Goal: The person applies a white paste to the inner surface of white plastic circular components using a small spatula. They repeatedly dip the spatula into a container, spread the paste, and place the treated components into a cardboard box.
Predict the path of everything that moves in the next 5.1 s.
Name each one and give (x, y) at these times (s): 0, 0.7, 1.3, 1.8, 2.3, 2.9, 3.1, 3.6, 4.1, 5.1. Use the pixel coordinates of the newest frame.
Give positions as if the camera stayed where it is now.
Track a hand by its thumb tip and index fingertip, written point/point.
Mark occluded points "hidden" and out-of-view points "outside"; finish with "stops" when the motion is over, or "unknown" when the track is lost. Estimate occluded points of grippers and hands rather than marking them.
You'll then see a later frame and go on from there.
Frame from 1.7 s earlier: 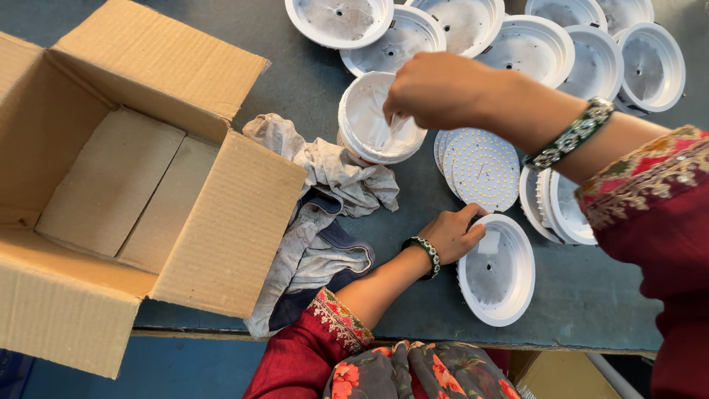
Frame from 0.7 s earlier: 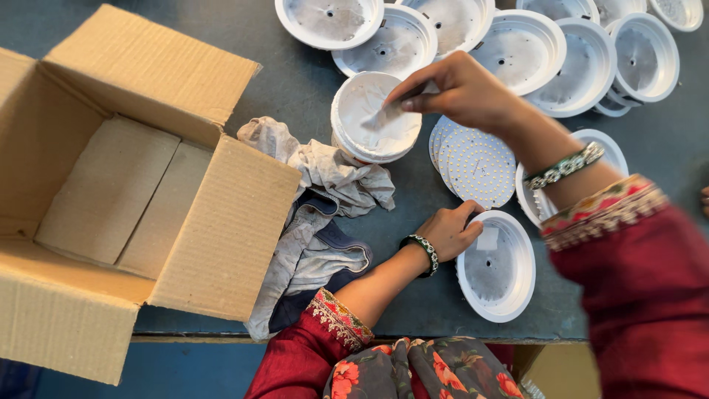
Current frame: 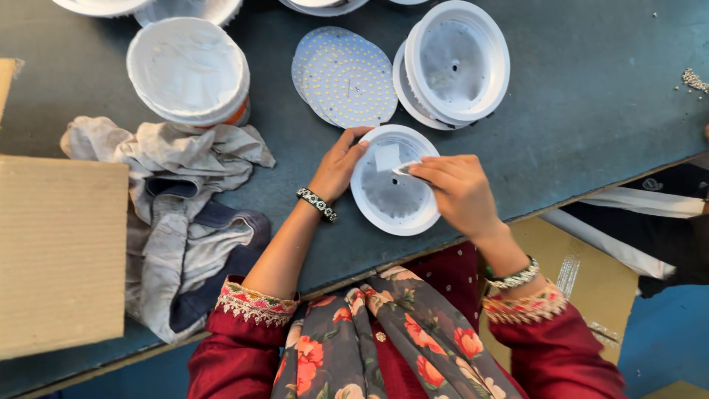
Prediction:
small flat metal spatula: (407, 168) (416, 169) (401, 151) (407, 168) (384, 153) (365, 178) (365, 188) (390, 204) (384, 159) (364, 168)
right hand: (429, 177)/(417, 168) (435, 182)/(420, 174) (410, 151)/(397, 145) (421, 174)/(408, 165) (398, 156)/(386, 150) (385, 188)/(367, 178) (390, 201)/(367, 190) (415, 211)/(394, 209) (399, 162)/(386, 158) (389, 175)/(371, 170)

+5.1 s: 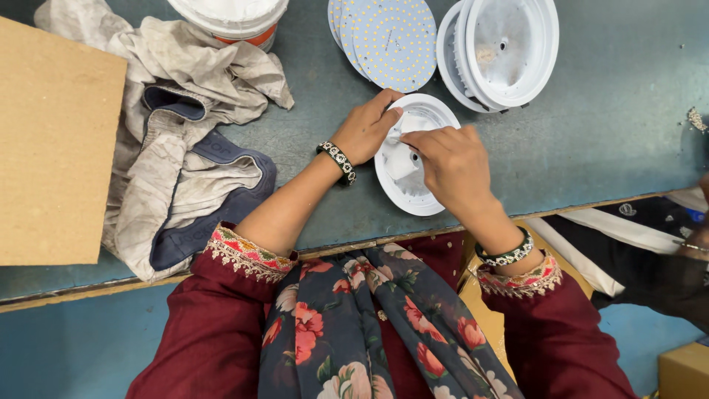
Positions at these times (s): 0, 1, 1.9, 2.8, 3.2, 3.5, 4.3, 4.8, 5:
small flat metal spatula: (400, 136) (476, 181) (459, 165) (442, 139) (420, 158) (435, 159) (462, 135) (459, 138) (445, 136)
white round plastic housing: (418, 155) (425, 181) (436, 176) (434, 168) (434, 169) (432, 171) (442, 157) stops
left hand: (399, 108)/(402, 101) (368, 163)/(355, 154) (417, 123)/(417, 121) (414, 120)/(414, 115) (412, 121)/(413, 115) (411, 120)/(413, 116) (416, 124)/(410, 108) stops
right hand: (424, 150)/(407, 141) (478, 185)/(476, 173) (473, 184)/(461, 161) (454, 147)/(441, 137) (438, 177)/(420, 161) (452, 171)/(434, 158) (475, 150)/(471, 135) (467, 158)/(461, 144) (463, 152)/(452, 139)

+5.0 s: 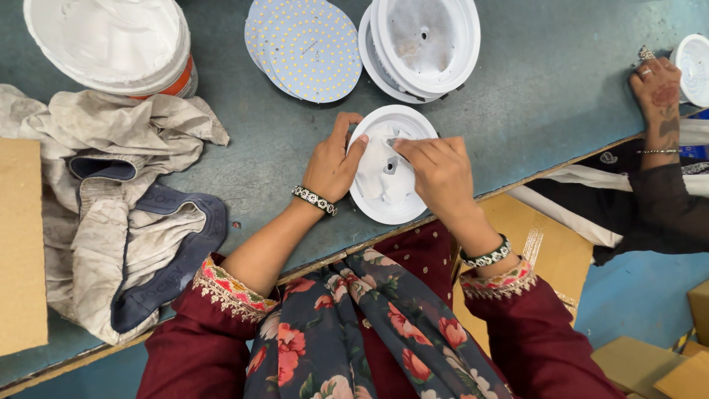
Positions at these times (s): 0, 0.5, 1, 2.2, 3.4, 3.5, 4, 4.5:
small flat metal spatula: (394, 143) (409, 148) (415, 158) (450, 189) (472, 215) (472, 222) (453, 220) (465, 225)
white round plastic housing: (393, 164) (392, 165) (396, 165) (430, 170) stops
round LED board with metal back: (315, 50) (315, 50) (315, 50) (339, 62) (414, 190) (433, 195) (428, 188) (402, 175)
left hand: (363, 137)/(357, 121) (360, 137)/(356, 123) (357, 138)/(353, 125) (367, 117)/(346, 73) (398, 167)/(425, 141) (439, 194)/(429, 133) (444, 196)/(407, 127) (404, 177)/(385, 119)
right hand: (416, 155)/(401, 145) (430, 160)/(416, 150) (434, 175)/(420, 163) (455, 189)/(456, 177) (493, 233)/(491, 220) (490, 240)/(487, 226) (466, 239)/(466, 230) (477, 235)/(479, 227)

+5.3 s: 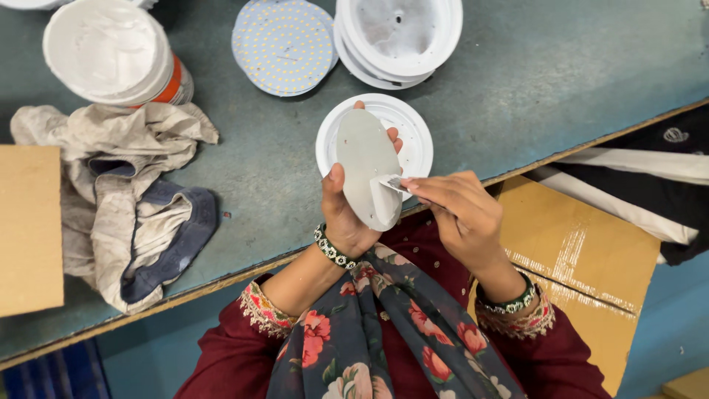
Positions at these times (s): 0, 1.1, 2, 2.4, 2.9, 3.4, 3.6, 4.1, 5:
small flat metal spatula: (398, 184) (405, 151) (372, 204) (411, 167) (388, 195) (443, 172) (430, 177) (410, 184) (435, 211)
round LED board with metal back: (369, 168) (395, 191) (362, 165) (378, 166) (385, 179) (409, 185) (403, 188) (397, 184) (383, 170)
left hand: (334, 168)/(358, 112) (364, 194)/(394, 132) (340, 167)/(339, 110) (332, 159)/(381, 103) (364, 193)/(391, 117) (406, 244)/(409, 125) (407, 232)/(399, 121) (383, 197)/(396, 125) (339, 159)/(389, 121)
right hand: (431, 193)/(419, 188) (437, 169)/(427, 156) (398, 237)/(380, 217) (444, 191)/(436, 175) (421, 210)/(416, 193) (450, 175)/(450, 160) (438, 186)/(437, 168) (419, 206)/(418, 185) (446, 228)/(439, 214)

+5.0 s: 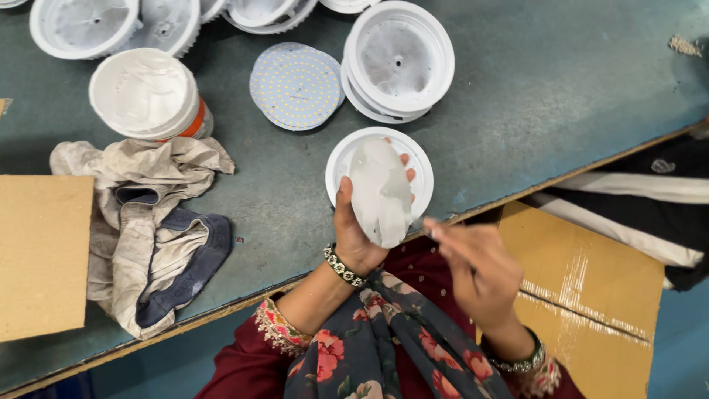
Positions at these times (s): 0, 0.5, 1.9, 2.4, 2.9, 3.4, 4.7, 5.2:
small flat metal spatula: (428, 226) (387, 220) (409, 230) (411, 210) (428, 189) (498, 216) (570, 221) (518, 207)
round LED board with metal back: (380, 192) (387, 199) (385, 200) (393, 197) (397, 201) (410, 180) (639, 19) (639, 19)
white round plastic housing: (399, 58) (399, 58) (399, 58) (399, 58) (399, 58) (399, 58) (397, 58) (389, 75)
left hand: (340, 182)/(384, 149) (356, 184)/(390, 154) (352, 194)/(389, 148) (350, 189)/(396, 147) (345, 189)/(396, 147) (415, 208)/(408, 128) (482, 119)/(487, 78) (402, 118)/(404, 103)
right hand: (439, 241)/(431, 229) (411, 234)/(406, 225) (431, 242)/(427, 234) (433, 226)/(426, 217) (451, 206)/(444, 198) (513, 228)/(510, 217) (594, 226)/(585, 214) (534, 210)/(532, 202)

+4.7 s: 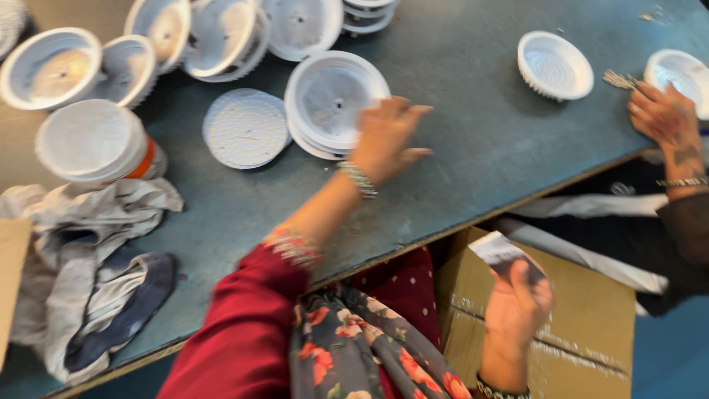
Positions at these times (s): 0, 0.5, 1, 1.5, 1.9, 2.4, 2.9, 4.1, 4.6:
small flat metal spatula: (504, 256) (454, 243) (360, 205) (68, 138) (77, 143) (87, 149) (95, 154) (70, 136) (64, 145)
white round plastic housing: (337, 101) (328, 117) (293, 227) (317, 218) (308, 219) (303, 220) (305, 224) (313, 217) (313, 215)
left hand: (421, 156)/(421, 118) (338, 158)/(338, 144) (291, 270)/(289, 251) (270, 207)/(269, 184) (261, 203)/(267, 185) (256, 204)/(264, 187) (260, 205)/(267, 187) (267, 192)/(278, 179) (267, 191)/(278, 179)
right hand: (526, 261)/(518, 249) (468, 246)/(467, 237) (378, 210)/(375, 196) (94, 124)/(73, 138) (68, 139)/(71, 140) (106, 146)/(109, 145) (108, 148)/(107, 150) (68, 135)/(63, 131) (56, 140)/(52, 141)

